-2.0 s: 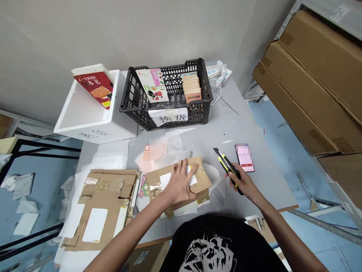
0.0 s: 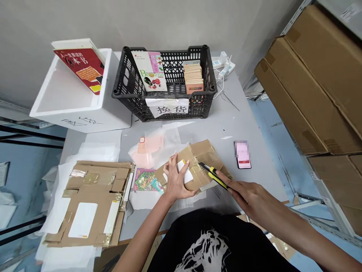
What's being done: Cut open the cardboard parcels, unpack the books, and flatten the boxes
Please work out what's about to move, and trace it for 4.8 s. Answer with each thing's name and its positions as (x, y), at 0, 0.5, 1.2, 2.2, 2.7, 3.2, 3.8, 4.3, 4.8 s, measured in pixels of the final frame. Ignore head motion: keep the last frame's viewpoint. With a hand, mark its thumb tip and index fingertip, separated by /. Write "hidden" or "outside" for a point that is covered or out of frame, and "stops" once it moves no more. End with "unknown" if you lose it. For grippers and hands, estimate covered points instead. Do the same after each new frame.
black and yellow utility knife: (216, 177) (220, 184) (230, 191) (210, 132) stops
small cardboard box: (193, 168) (194, 169) (195, 167) (195, 165) (207, 165) (206, 163) (205, 164) (202, 163) (200, 159)
left hand: (196, 187)/(189, 159) (197, 188)/(191, 159) (198, 184)/(190, 157) (205, 179)/(200, 154) (196, 170)/(191, 151) (192, 165)/(190, 149) (183, 162)/(190, 148) (184, 156)/(191, 147) (196, 152)/(201, 141)
right hand: (232, 192)/(216, 174) (236, 201)/(222, 182) (252, 211)/(237, 189) (224, 145)/(221, 140) unknown

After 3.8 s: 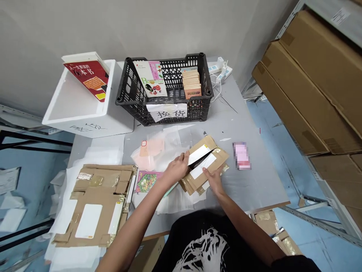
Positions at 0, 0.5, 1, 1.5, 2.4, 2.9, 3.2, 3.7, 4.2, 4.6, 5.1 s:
black and yellow utility knife: (205, 134) (205, 134) (205, 134) (205, 134) (236, 161) (231, 159) (236, 161) (243, 163) (262, 150) (229, 143) (215, 149)
small cardboard box: (204, 165) (201, 165) (199, 161) (198, 163) (196, 173) (196, 175) (197, 176) (199, 178) (198, 180) (197, 180) (198, 183)
left hand: (182, 164)/(189, 150) (183, 158)/(190, 150) (194, 154)/(199, 143) (197, 147)/(198, 138) (192, 161)/(194, 150) (191, 164)/(198, 152) (193, 165)/(200, 154) (198, 165)/(205, 156) (198, 169)/(205, 158) (193, 168)/(200, 157) (201, 171)/(204, 160)

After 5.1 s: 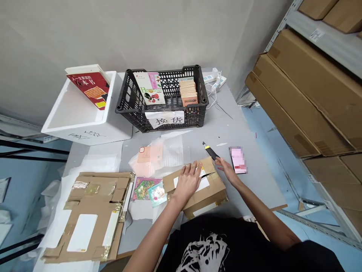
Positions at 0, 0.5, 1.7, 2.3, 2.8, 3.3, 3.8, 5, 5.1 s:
black and yellow utility knife: (212, 153) (214, 155) (214, 155) (211, 153) (241, 177) (239, 178) (236, 178) (237, 150) (225, 149)
left hand: (198, 176)/(201, 164) (206, 168)/(208, 162) (219, 197)/(209, 185) (207, 186)/(200, 188) (210, 189)/(204, 188) (212, 189)/(206, 191) (212, 187)/(207, 190) (215, 193)/(207, 191) (217, 201)/(206, 194)
right hand: (217, 162)/(214, 158) (213, 178)/(214, 167) (218, 175)/(217, 172) (215, 161)/(214, 153) (248, 181)/(237, 171) (242, 180)/(233, 176) (242, 181)/(232, 177) (244, 157)/(240, 151) (231, 157)/(227, 148)

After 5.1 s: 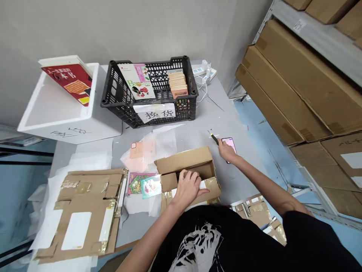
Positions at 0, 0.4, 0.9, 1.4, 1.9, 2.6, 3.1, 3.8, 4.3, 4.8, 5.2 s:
black and yellow utility knife: (216, 140) (198, 148) (189, 152) (189, 152) (189, 152) (198, 147) (198, 159) (198, 163) (192, 165) (195, 168) (195, 149)
small cardboard box: (188, 180) (187, 184) (195, 188) (177, 201) (178, 206) (183, 203) (183, 203) (185, 204) (184, 202) (185, 200) (184, 197)
left hand: (208, 188)/(198, 183) (204, 197)/(193, 191) (202, 215)/(192, 204) (158, 194)/(165, 180) (171, 172)/(172, 161) (178, 179)/(178, 169) (178, 179)/(179, 169) (177, 185)/(183, 172) (173, 185)/(181, 171) (174, 183)/(180, 172) (171, 175)/(169, 172)
right hand: (222, 147)/(219, 140) (202, 145)/(200, 142) (185, 163)/(188, 162) (196, 188)/(195, 179) (186, 208)/(184, 206) (204, 156)/(204, 149) (214, 165)/(204, 159) (212, 166)/(203, 162) (209, 165)/(201, 161) (213, 161)/(205, 158) (205, 150)/(203, 143)

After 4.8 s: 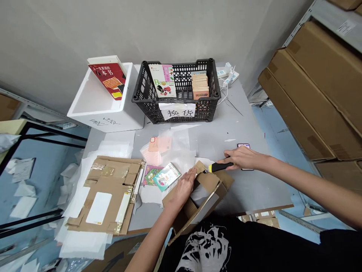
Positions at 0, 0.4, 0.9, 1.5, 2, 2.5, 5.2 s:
black and yellow utility knife: (219, 167) (216, 148) (213, 155) (221, 156) stops
small cardboard box: (198, 198) (197, 195) (194, 194) (198, 189) (207, 189) (180, 169) (186, 177)
left hand: (188, 179)/(195, 170) (187, 171)/(184, 168) (175, 175)/(172, 183) (188, 166)/(183, 173) (181, 155)/(172, 163) (174, 182)/(184, 171) (162, 180)/(147, 178)
right hand: (230, 164)/(222, 159) (222, 152)/(219, 145) (215, 155)/(215, 151) (214, 184)/(210, 165) (243, 158)/(243, 167) (210, 171)/(206, 169) (210, 177)/(214, 173)

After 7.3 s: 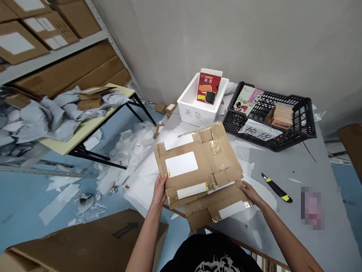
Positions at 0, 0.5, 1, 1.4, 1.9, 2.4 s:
small cardboard box: (221, 207) (222, 208) (225, 217) (216, 215) (213, 216) (224, 206)
stack of flattened cardboard boxes: (198, 164) (200, 170) (228, 192) (224, 190) (225, 190) (249, 193)
white foam sheets: (147, 184) (147, 184) (147, 184) (147, 184) (164, 165) (165, 165)
left hand: (168, 174)/(168, 170) (176, 174)/(176, 172) (199, 188)/(199, 187) (195, 188)/(193, 188) (170, 173)/(171, 170) (183, 178)/(177, 172)
right hand: (238, 185)/(238, 185) (240, 188)/(240, 191) (260, 187)/(250, 191) (252, 193)/(248, 195) (255, 199)/(249, 195) (284, 214)/(281, 214)

